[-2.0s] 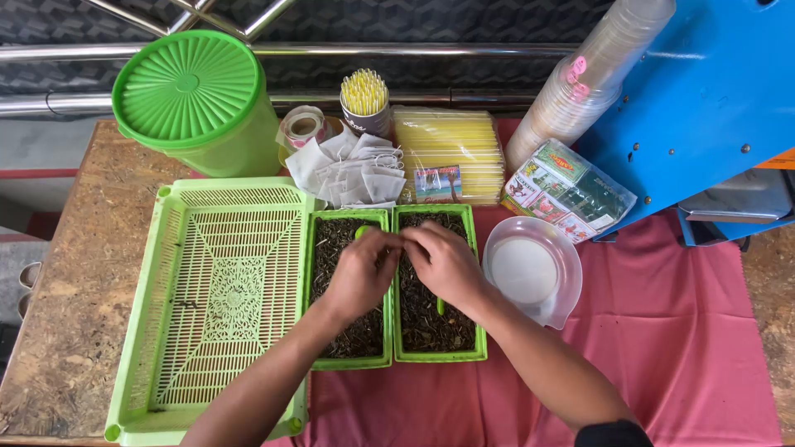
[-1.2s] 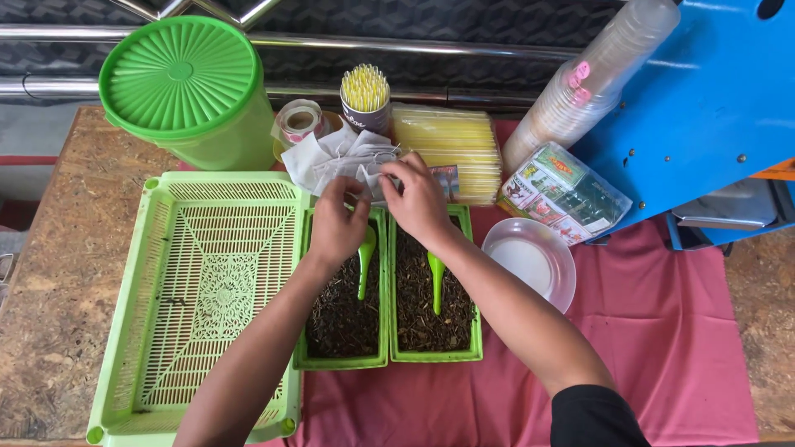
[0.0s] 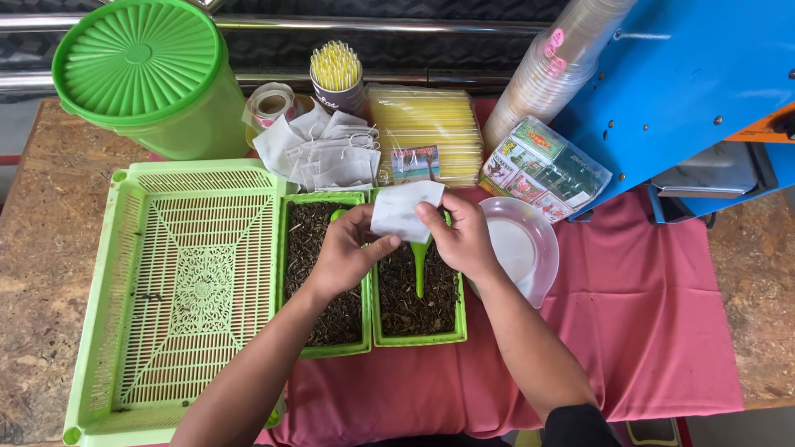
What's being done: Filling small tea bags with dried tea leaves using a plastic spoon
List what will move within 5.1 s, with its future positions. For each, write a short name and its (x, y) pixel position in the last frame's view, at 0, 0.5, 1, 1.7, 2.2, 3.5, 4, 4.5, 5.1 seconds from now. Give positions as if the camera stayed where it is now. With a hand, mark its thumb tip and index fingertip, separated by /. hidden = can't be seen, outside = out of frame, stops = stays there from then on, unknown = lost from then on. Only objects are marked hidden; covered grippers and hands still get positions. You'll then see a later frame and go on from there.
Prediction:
white drawstring tea bag: (405, 210) (400, 216) (393, 218) (393, 225) (391, 228) (392, 222) (387, 226) (388, 207) (403, 217)
left hand: (403, 241)/(394, 217) (390, 222)/(385, 232) (394, 228)/(392, 225) (396, 245)/(392, 234) (391, 243)/(392, 248) (394, 244)/(356, 187) (367, 218)/(369, 226) (356, 218)/(359, 222) (378, 230)/(374, 245)
right hand: (416, 206)/(419, 222) (410, 233)/(416, 227) (401, 250)/(404, 240) (402, 248)/(402, 249) (407, 240)/(402, 243) (408, 236)/(403, 245) (420, 245)/(410, 253) (414, 222)/(394, 231) (416, 244)/(392, 234)

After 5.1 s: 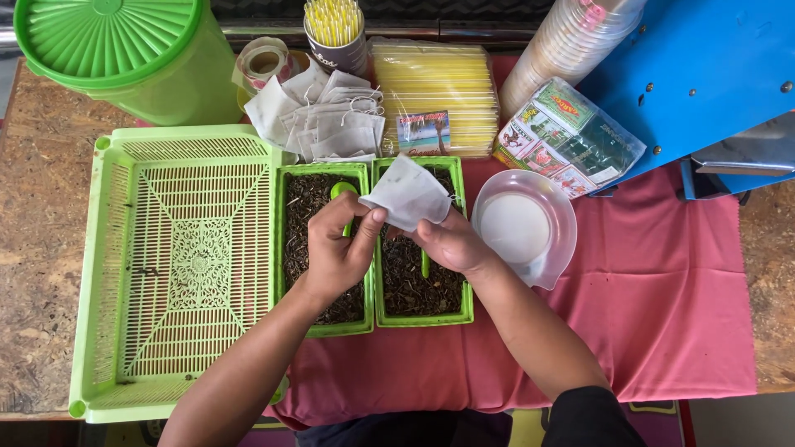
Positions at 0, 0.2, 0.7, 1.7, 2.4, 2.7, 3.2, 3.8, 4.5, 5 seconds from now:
white drawstring tea bag: (406, 194) (404, 190) (403, 197) (398, 183) (395, 184) (397, 183) (389, 197) (370, 184) (362, 182) (380, 191)
left hand: (378, 209)/(374, 226) (378, 208)/(378, 226) (374, 203)/(377, 228) (363, 198)/(366, 221) (359, 199)/(363, 222) (359, 198)/(364, 222) (369, 199)/(376, 214) (351, 187)/(365, 198) (335, 187)/(351, 189) (379, 201)/(373, 195)
right hand: (420, 223)/(394, 212) (422, 229)/(398, 210) (410, 234)/(396, 219) (401, 253)/(394, 214) (399, 254)/(392, 215) (402, 234)/(405, 209) (400, 237)/(394, 222) (394, 240)/(394, 194) (415, 219)/(411, 202) (408, 213)/(412, 182)

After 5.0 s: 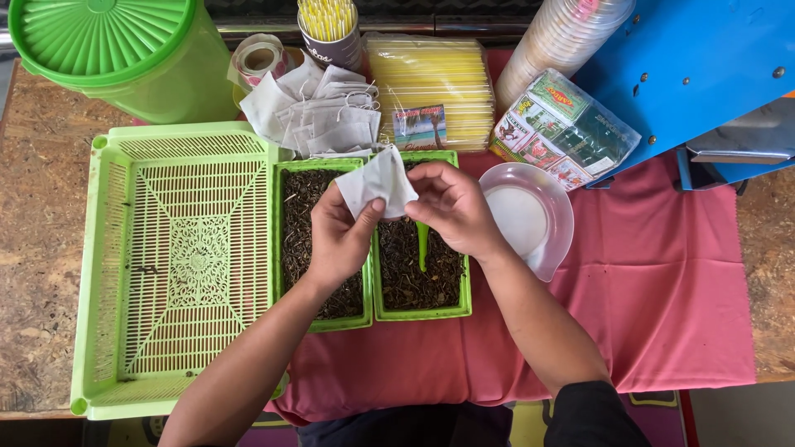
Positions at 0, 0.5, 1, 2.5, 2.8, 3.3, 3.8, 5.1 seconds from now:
white drawstring tea bag: (376, 185) (390, 206) (394, 212) (381, 232) (382, 239) (374, 224) (386, 236) (385, 219)
left hand: (376, 195)/(370, 189) (377, 194)/(381, 177) (384, 202)/(382, 211) (382, 253)/(403, 216) (388, 255)/(405, 212) (377, 236)/(385, 208) (379, 250)/(401, 220) (387, 237)/(391, 212)
right hand: (405, 207)/(408, 175) (410, 205)/(413, 199) (400, 225)/(402, 206) (385, 271)/(387, 246) (386, 286)/(374, 234) (394, 273)/(374, 208) (402, 247)/(396, 250) (423, 273)/(413, 227)

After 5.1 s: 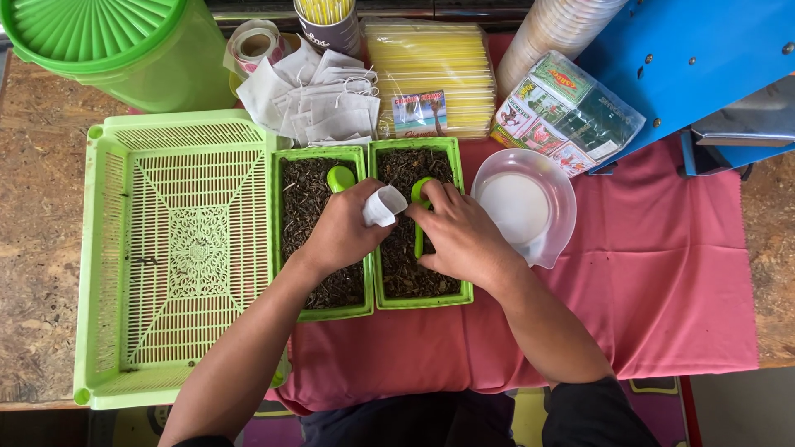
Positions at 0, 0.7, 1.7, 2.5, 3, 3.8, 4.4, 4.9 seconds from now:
white drawstring tea bag: (384, 206) (376, 200) (373, 199) (377, 202) (373, 199) stops
green plastic measuring spoon: (420, 214) (424, 180) (457, 161) (450, 180) (454, 145) (442, 148) (430, 162) (432, 158)
left hand: (386, 225)/(391, 199) (383, 216)/(384, 190) (381, 215)/(379, 192) (383, 217)/(383, 192) (383, 214)/(378, 191) (381, 210)/(377, 185) stops
right hand: (423, 260)/(413, 214) (404, 216)/(403, 210) (455, 161)/(453, 152) (450, 158)/(453, 163) (453, 144)/(447, 138) (440, 158)/(431, 145) (431, 163)/(424, 154) (436, 142)/(426, 144)

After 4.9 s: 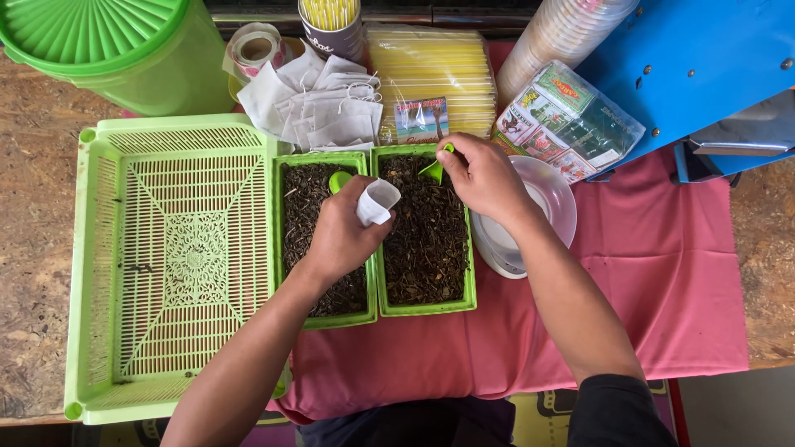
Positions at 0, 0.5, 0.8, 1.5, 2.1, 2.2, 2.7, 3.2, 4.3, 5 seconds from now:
green plastic measuring spoon: (437, 165) (435, 167) (436, 167) (448, 160) (454, 156) (454, 157) (457, 155) (461, 156) (463, 160) (467, 163)
right hand: (442, 150)/(432, 152) (443, 152)/(434, 157) (443, 152)/(435, 157) (460, 139)/(452, 148) (473, 130)/(464, 137) (474, 130)/(464, 138) (478, 127)/(467, 133) (484, 129)/(475, 136) (486, 131)/(476, 139) (496, 135)/(485, 144)

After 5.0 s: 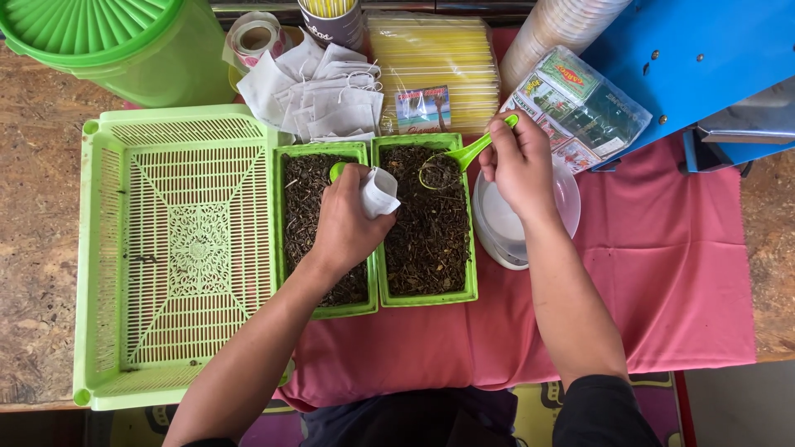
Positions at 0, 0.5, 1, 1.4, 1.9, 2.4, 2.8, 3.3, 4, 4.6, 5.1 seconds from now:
white drawstring tea bag: (379, 192) (385, 196) (386, 197) (382, 195) (382, 197) (382, 199) (386, 201) stops
green plastic measuring spoon: (467, 153) (461, 154) (448, 153) (444, 154) (435, 159) (427, 164) (425, 167) (422, 173) stops
left hand: (386, 219)/(370, 180) (395, 220)/(377, 180) (394, 218)/(376, 181) (396, 216)/(371, 179) (396, 217)/(371, 178) (398, 217)/(372, 179) (408, 219)/(378, 181) (413, 223)/(386, 187) stops
right hand: (497, 123)/(485, 133) (490, 120)/(479, 129) (478, 120)/(468, 131) (474, 120)/(463, 131) (465, 128)/(453, 138) (449, 136)/(441, 145) (445, 143)/(436, 151) (440, 150)/(434, 158) (441, 160)/(433, 165) (445, 154)/(438, 162) (447, 155)/(439, 162)

